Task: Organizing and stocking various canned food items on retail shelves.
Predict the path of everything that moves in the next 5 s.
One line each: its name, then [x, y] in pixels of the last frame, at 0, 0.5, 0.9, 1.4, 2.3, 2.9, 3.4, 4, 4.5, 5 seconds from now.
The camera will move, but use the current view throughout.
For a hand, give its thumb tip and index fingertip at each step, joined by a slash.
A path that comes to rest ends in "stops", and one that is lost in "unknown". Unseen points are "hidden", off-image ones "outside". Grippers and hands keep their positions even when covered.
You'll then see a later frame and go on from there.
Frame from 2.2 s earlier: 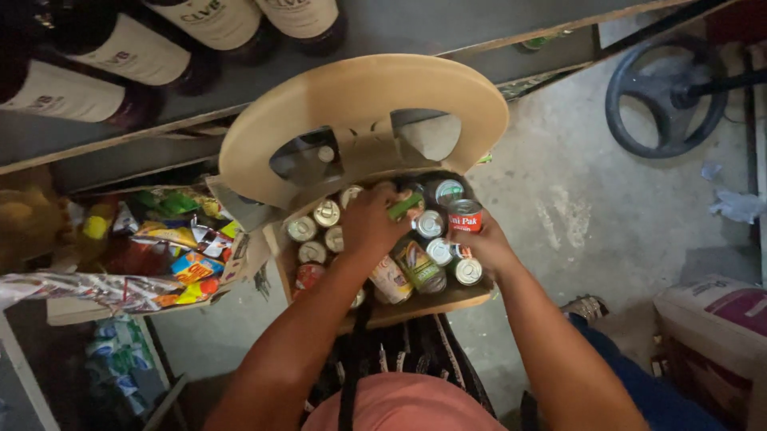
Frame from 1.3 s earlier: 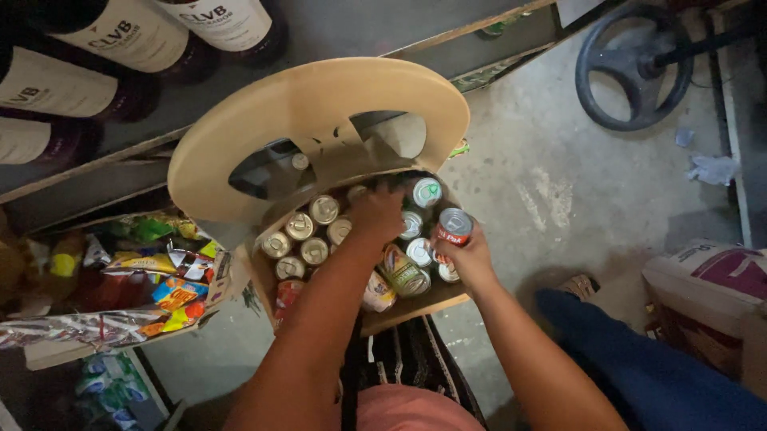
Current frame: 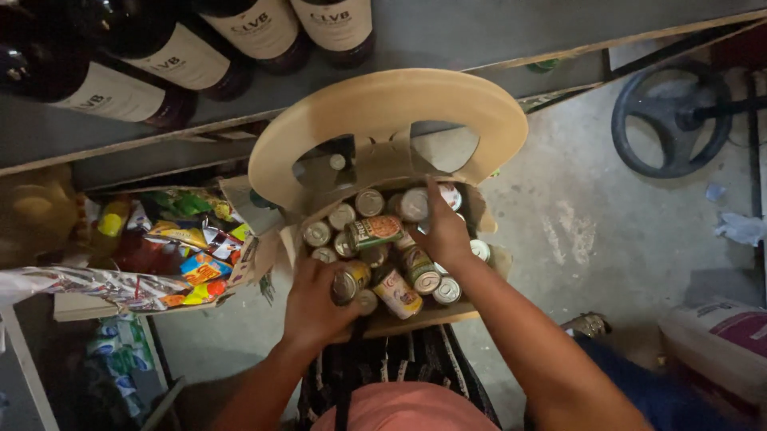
red Uni-Pak squid can: [411, 205] [397, 205] [397, 205] [397, 205] [355, 207] [359, 216] [313, 266] hidden hidden hidden
yellow Argentina corned beef can: [350, 280] [350, 269] [340, 266] [338, 268] [316, 273] [344, 280] [313, 299] hidden hidden hidden
green-label can: hidden [434, 254] [446, 229] [428, 242] [422, 247] [417, 250] hidden hidden hidden hidden
left hand: [359, 303]/[343, 265] [351, 293]/[341, 254] [336, 286]/[323, 248] [335, 289]/[319, 247] [277, 258]/[297, 229] [341, 245]/[349, 243] [311, 288]/[313, 246] unknown
right hand: [406, 228]/[428, 178] [428, 231]/[427, 215] [462, 248]/[456, 212] [426, 257]/[425, 221] [369, 217]/[381, 190] [367, 225]/[373, 202] [336, 271]/[344, 230] unknown

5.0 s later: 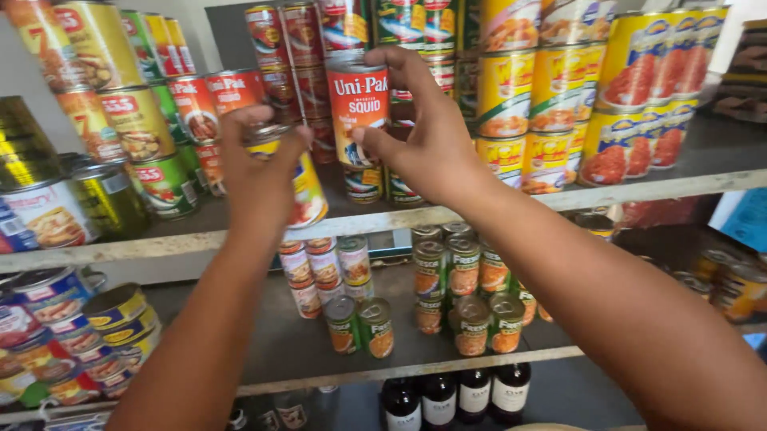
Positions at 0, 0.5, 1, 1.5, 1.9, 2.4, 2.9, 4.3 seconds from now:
red Uni-Pak squid can: [358, 110] [304, 111] [201, 108] [222, 179] [224, 181] [223, 175] [257, 174] hidden
yellow Argentina corned beef can: [289, 176] [302, 190] [293, 197] [293, 197] [283, 177] [289, 177] [335, 156] [688, 113]
left hand: [298, 135]/[263, 114] [293, 148]/[280, 107] [205, 136]/[181, 80] [250, 190]/[205, 141] [234, 199]/[217, 147] [237, 178]/[222, 147] [336, 210]/[295, 158] [729, 152]/[705, 165]
right hand: [356, 136]/[368, 62] [307, 132]/[320, 58] [203, 121]/[213, 57] [224, 179]/[211, 134] [271, 178]/[278, 126] [283, 189]/[301, 134] [317, 200]/[343, 106] [668, 135]/[668, 110]

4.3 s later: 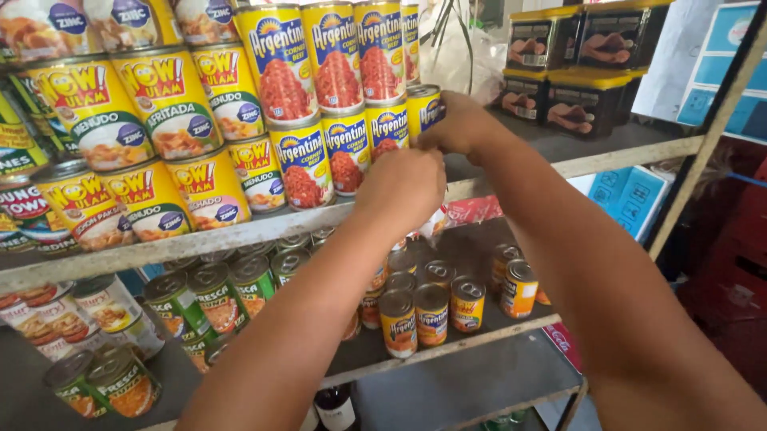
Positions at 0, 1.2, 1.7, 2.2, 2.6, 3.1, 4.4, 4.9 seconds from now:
left hand: [436, 161]/[427, 174] [444, 174]/[437, 169] [348, 407]/[348, 394] outside outside outside outside outside

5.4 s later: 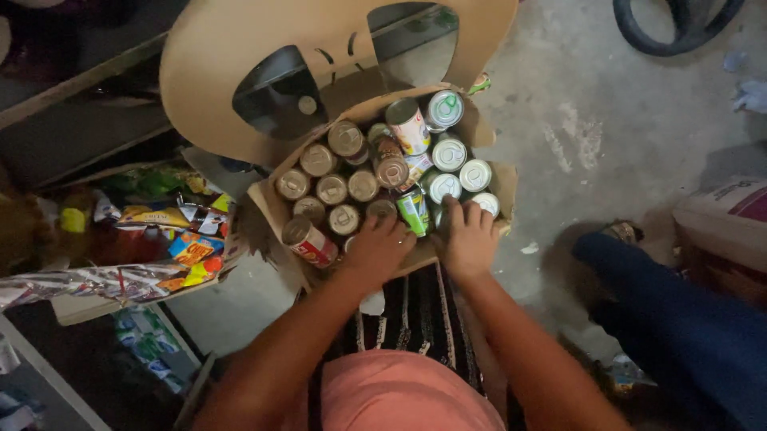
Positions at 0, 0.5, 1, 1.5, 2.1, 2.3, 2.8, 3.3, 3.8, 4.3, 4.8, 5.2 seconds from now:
green and orange Fresca tuna can: [386, 148] [386, 148] [386, 148] hidden hidden hidden hidden [387, 158] [392, 159] [375, 162] hidden hidden
light green can: [449, 218] [458, 221] [478, 207] [466, 215] [464, 191] [463, 196] [440, 201] hidden hidden hidden hidden hidden
light green can: [413, 212] [413, 212] [412, 208] [410, 204] [441, 180] [440, 177] hidden hidden hidden hidden hidden hidden
left hand: [400, 252]/[406, 234] [385, 273]/[392, 242] [441, 221]/[437, 181] [420, 221]/[412, 177] [450, 197]/[456, 159] [451, 207]/[455, 181] [392, 208]/[388, 173] [366, 220]/[359, 198] [376, 194]/[343, 170] [346, 196]/[319, 176] [355, 206]/[350, 189] [96, 218]/[58, 168]
right hand: [436, 234]/[449, 196] [473, 230]/[484, 204] [468, 232]/[488, 195] [473, 230]/[488, 198] [464, 205]/[472, 169] [468, 208]/[469, 178] [460, 210]/[458, 183] [401, 208]/[393, 172] [397, 184]/[403, 140] [398, 195]/[395, 153] [362, 225]/[351, 188] [191, 192]/[163, 149]

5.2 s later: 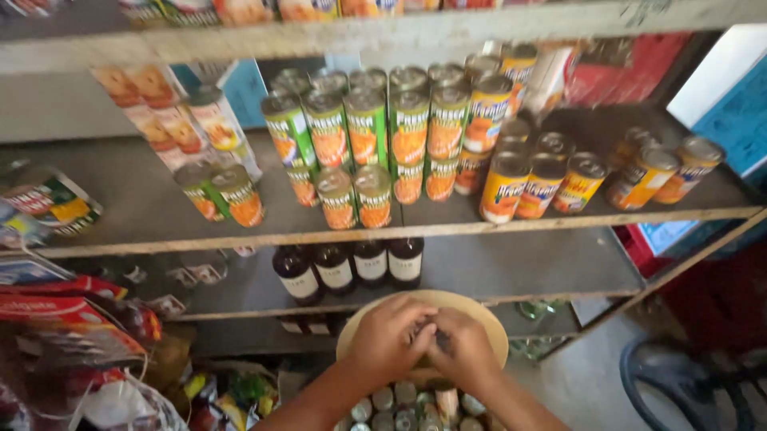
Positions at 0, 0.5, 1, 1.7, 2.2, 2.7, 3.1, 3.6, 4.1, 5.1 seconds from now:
orange Argentina meat loaf can: [503, 188] [503, 188] [503, 188] [503, 188] [503, 188] [523, 176] [531, 175] [590, 164] outside outside
orange Argentina meat loaf can: [542, 186] [542, 186] [542, 186] [542, 186] [542, 186] [559, 178] [564, 178] [627, 159] outside outside
left hand: [432, 328]/[431, 315] [394, 96]/[391, 68] [408, 169]/[409, 140] [370, 215]/[394, 189] [408, 233]/[420, 207] [516, 211]/[490, 162] [534, 203]/[505, 160] [573, 206]/[543, 139] outside outside
right hand: [425, 336]/[425, 320] [475, 120]/[490, 47] [478, 113]/[475, 47] [452, 122]/[468, 77] [445, 193]/[458, 164] [554, 203]/[579, 171] [540, 192]/[574, 170] [579, 190]/[630, 168] outside outside

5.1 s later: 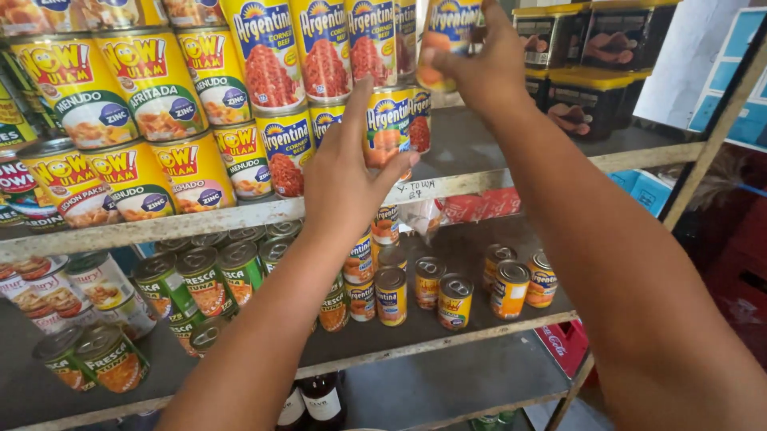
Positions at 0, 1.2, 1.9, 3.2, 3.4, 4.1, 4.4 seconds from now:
orange Argentina meat loaf can: [388, 129] [390, 125] [415, 145] [406, 173] [406, 173] [413, 136] [416, 132]
orange Argentina meat loaf can: [449, 42] [411, 39] hidden hidden hidden hidden [398, 41]
orange Argentina meat loaf can: [358, 257] [358, 257] [358, 257] [412, 271] [434, 217] [418, 40] [432, 38]
left hand: [417, 158]/[362, 80] [420, 174]/[368, 78] [415, 166]/[398, 103] [432, 288]/[395, 263] [445, 223]/[405, 182] [424, 148]/[386, 123] [425, 148]/[385, 125]
right hand: [429, 61]/[467, 4] [410, 74]/[439, 41] [424, 158]/[422, 124] [408, 319]/[433, 261] [416, 269]/[439, 201] [417, 68]/[425, 21] [429, 68]/[421, 39]

